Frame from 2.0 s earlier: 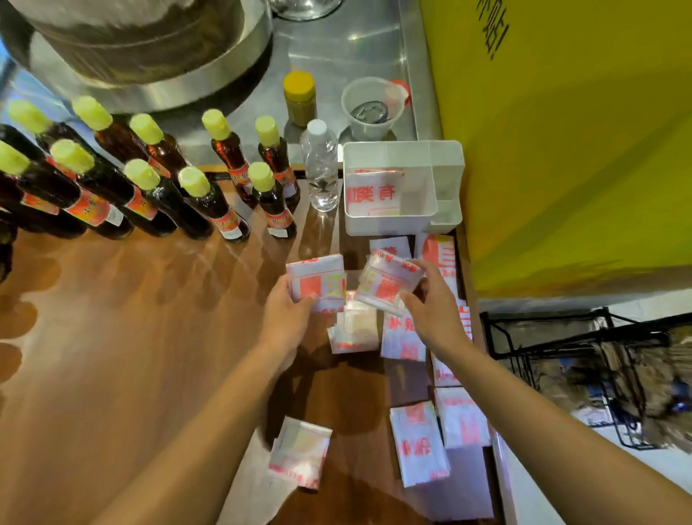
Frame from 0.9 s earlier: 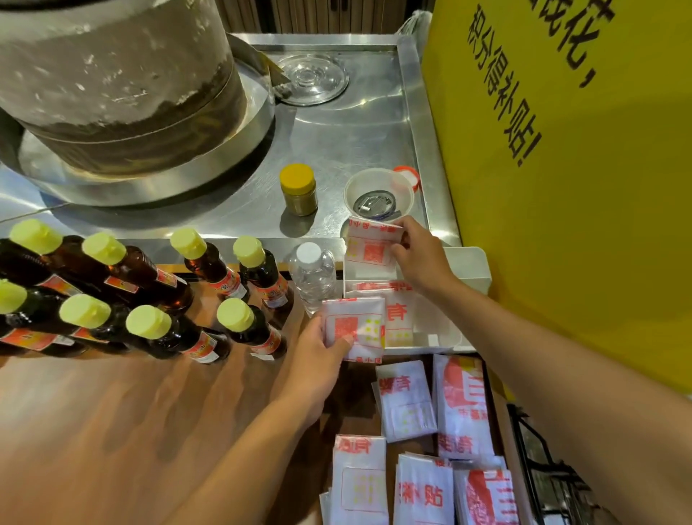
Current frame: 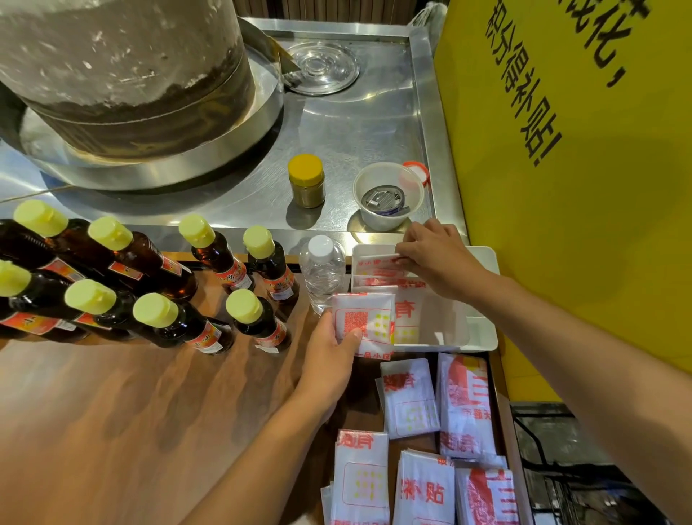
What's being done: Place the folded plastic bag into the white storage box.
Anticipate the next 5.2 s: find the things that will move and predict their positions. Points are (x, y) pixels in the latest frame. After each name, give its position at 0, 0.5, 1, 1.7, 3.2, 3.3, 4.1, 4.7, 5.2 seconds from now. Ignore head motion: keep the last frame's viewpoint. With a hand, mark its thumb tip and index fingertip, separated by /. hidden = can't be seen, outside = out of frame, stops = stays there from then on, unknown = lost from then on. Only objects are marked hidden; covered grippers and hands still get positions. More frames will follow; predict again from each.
folded plastic bag with red and yellow squares: (364, 324) (364, 317) (367, 317) (368, 303) (378, 259) stops
left hand: (357, 329)/(356, 308) (359, 322)/(359, 304) (362, 321)/(357, 305) (362, 309)/(358, 295) (370, 337)/(354, 292) (371, 336)/(354, 291) (369, 333)/(348, 289) (372, 336)/(352, 293) (346, 446)/(332, 412)
right hand: (394, 260)/(394, 253) (375, 240)/(397, 247) (376, 248)/(380, 240) (393, 297)/(398, 275) (400, 257)/(394, 248) (400, 256)/(397, 249) (374, 242)/(381, 237) (400, 287)/(397, 267) (425, 519)/(424, 486)

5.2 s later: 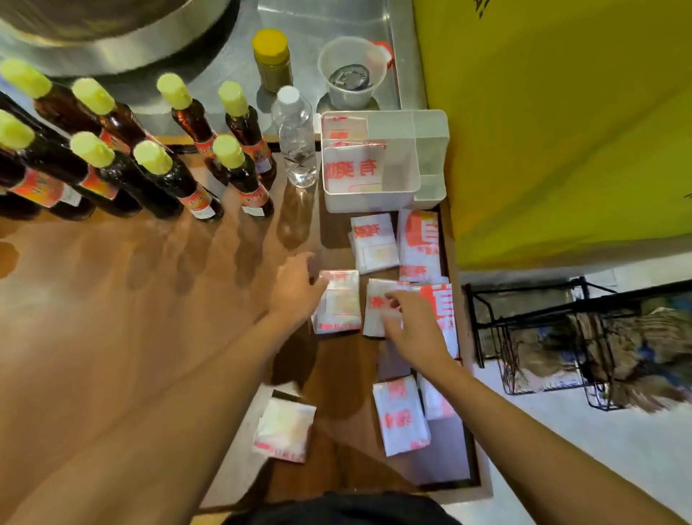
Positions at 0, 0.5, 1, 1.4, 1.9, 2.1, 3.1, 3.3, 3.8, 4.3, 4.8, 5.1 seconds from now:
folded plastic bag with red lettering: (401, 416) (394, 402) (380, 406) (372, 390) (382, 249) (394, 186) (355, 110) (357, 106) (346, 129) (342, 130) (339, 130) (344, 119)
folded plastic bag with yellow dots: (284, 429) (287, 417) (297, 417) (293, 412) (303, 256) (323, 203) (336, 185) (337, 184) (341, 184) (339, 185) (338, 177) (338, 168)
left hand: (326, 275)/(313, 256) (287, 424)/(256, 397) (301, 446)/(263, 417) (280, 430)/(279, 417) (297, 262)/(294, 246) (317, 204)/(318, 191) (331, 180)/(330, 164) (332, 178)/(330, 164) (340, 177)/(336, 167) (333, 181)/(331, 167) (333, 175)/(331, 163) (334, 169)/(330, 154)
right hand: (385, 313)/(385, 296) (394, 425)/(411, 393) (370, 439)/(404, 404) (378, 408)/(383, 398) (391, 264)/(384, 255) (406, 195)/(398, 186) (370, 121)/(359, 104) (361, 114)/(358, 108) (352, 129)/(368, 122) (349, 127)/(353, 123) (350, 128)/(352, 121) (364, 144)/(363, 138)

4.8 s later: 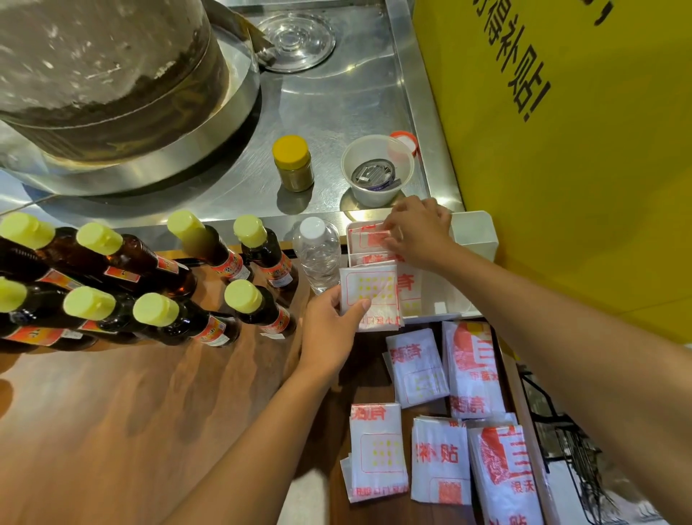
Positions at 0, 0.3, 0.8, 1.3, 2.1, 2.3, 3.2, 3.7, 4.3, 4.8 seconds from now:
folded plastic bag with yellow dots: (370, 296) (370, 289) (391, 224) (379, 223) (372, 238) stops
left hand: (365, 299)/(361, 282) (366, 296)/(360, 275) (376, 308)/(360, 273) (375, 309)/(352, 275) (376, 312)/(354, 277) (376, 313)/(355, 277) (381, 309)/(356, 272) (368, 331)/(354, 296) (346, 472)/(337, 485) (365, 468)/(338, 437)
right hand: (380, 236)/(381, 226) (401, 266)/(398, 256) (413, 228)/(405, 217) (402, 223)/(402, 211) (389, 238)/(380, 232) (381, 234)/(384, 228) (377, 237)/(380, 229) (425, 280)/(419, 264) (450, 490)/(463, 463) (432, 487)/(456, 435)

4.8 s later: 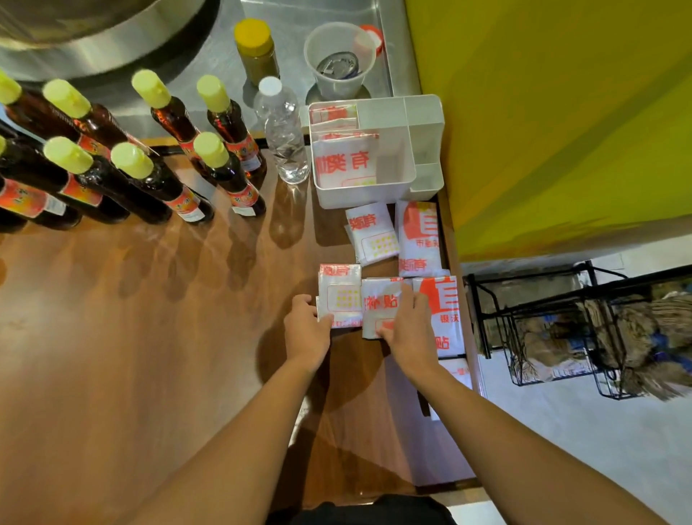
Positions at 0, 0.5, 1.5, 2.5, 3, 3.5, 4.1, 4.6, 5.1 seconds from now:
folded plastic bag with red lettering and square: (382, 307) (375, 314) (405, 82) (379, 111) (378, 108) (378, 108) hidden hidden hidden
folded plastic bag with red header and yellow dots: (339, 296) (331, 300) (343, 156) (342, 158) (340, 146) (418, 66) (388, 78) (382, 98) (379, 118)
left hand: (327, 315)/(306, 296) (316, 319)/(313, 304) (322, 178)/(324, 161) (321, 171)/(323, 157) (319, 168)/(319, 150) (343, 172)/(336, 145) (332, 186)/(319, 158) (332, 185)/(320, 153) (332, 187)/(318, 161)
right hand: (380, 326)/(401, 288) (379, 314)/(383, 303) (420, 94)/(416, 77) (388, 101)/(391, 102) (382, 122)/(385, 113) (420, 81)/(423, 68) (399, 92)/(392, 71) (385, 94)/(381, 100) (387, 99)/(390, 110)

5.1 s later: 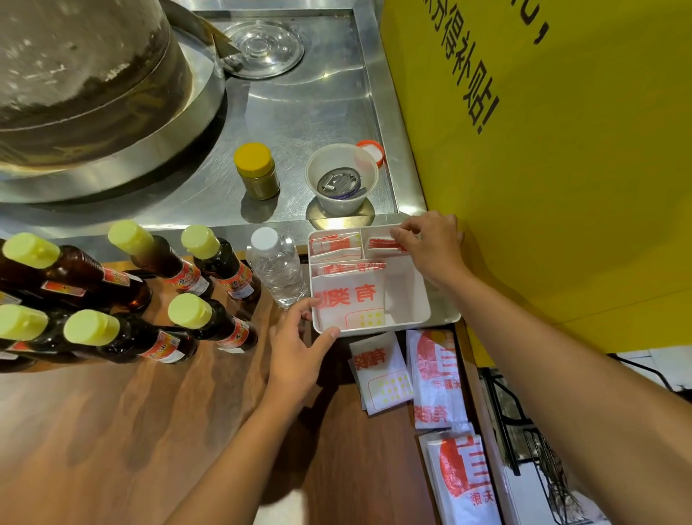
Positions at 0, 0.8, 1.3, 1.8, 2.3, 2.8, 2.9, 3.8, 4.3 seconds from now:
folded plastic bag with red and yellow print: (381, 372) (381, 372) (385, 363) (360, 385) (333, 423) (336, 402) (335, 392) (314, 314) (304, 323)
long folded plastic bag with red semicircle: (436, 378) (436, 378) (430, 368) (417, 381) (401, 380) (413, 376) (424, 356) (369, 283) (376, 293)
left hand: (334, 327)/(318, 298) (330, 377)/(323, 351) (387, 379)/(368, 377) (346, 396)/(347, 392) (314, 431)/(318, 415) (314, 402)/(316, 383) (314, 390)/(317, 370) (300, 325)/(295, 308) (287, 331)/(283, 316)
right hand: (393, 226)/(396, 233) (435, 380)/(428, 373) (426, 402)/(437, 371) (404, 402)/(441, 368) (397, 403)/(420, 378) (420, 381)/(413, 366) (429, 362)/(422, 348) (379, 290)/(372, 273) (399, 287)/(391, 278)

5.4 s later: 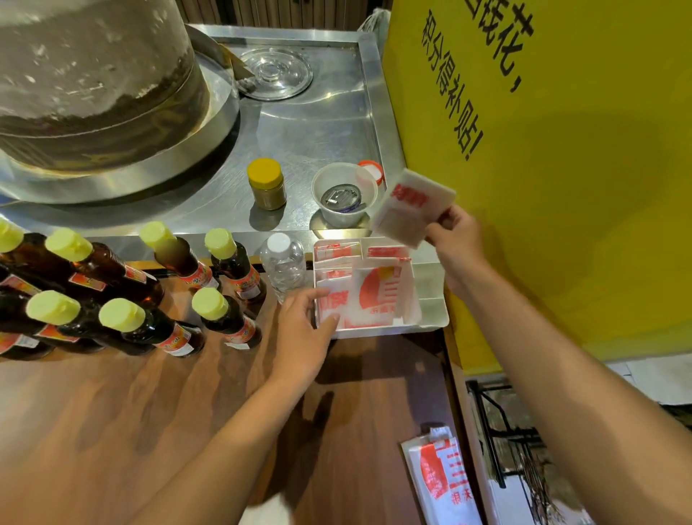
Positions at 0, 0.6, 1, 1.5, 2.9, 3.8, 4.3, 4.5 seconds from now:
folded plastic bag with red and yellow print: (413, 208) (393, 232) (387, 231) (383, 242) (388, 249) stops
long folded plastic bag with red semicircle: (441, 480) (441, 480) (441, 480) (441, 480) (441, 480) (389, 505) outside (299, 507)
small folded plastic bag with faint red print: hidden hidden hidden hidden outside outside outside (395, 504)
left hand: (335, 311)/(329, 288) (343, 321)/(329, 297) (341, 322)/(330, 294) (341, 321)/(331, 293) (415, 517)/(393, 495) (372, 509)/(368, 506) outside (282, 514)/(280, 502)
right hand: (426, 236)/(422, 214) (412, 243)/(400, 224) (390, 216)/(390, 226) (389, 227)/(393, 245) outside outside outside (410, 504)/(402, 490)

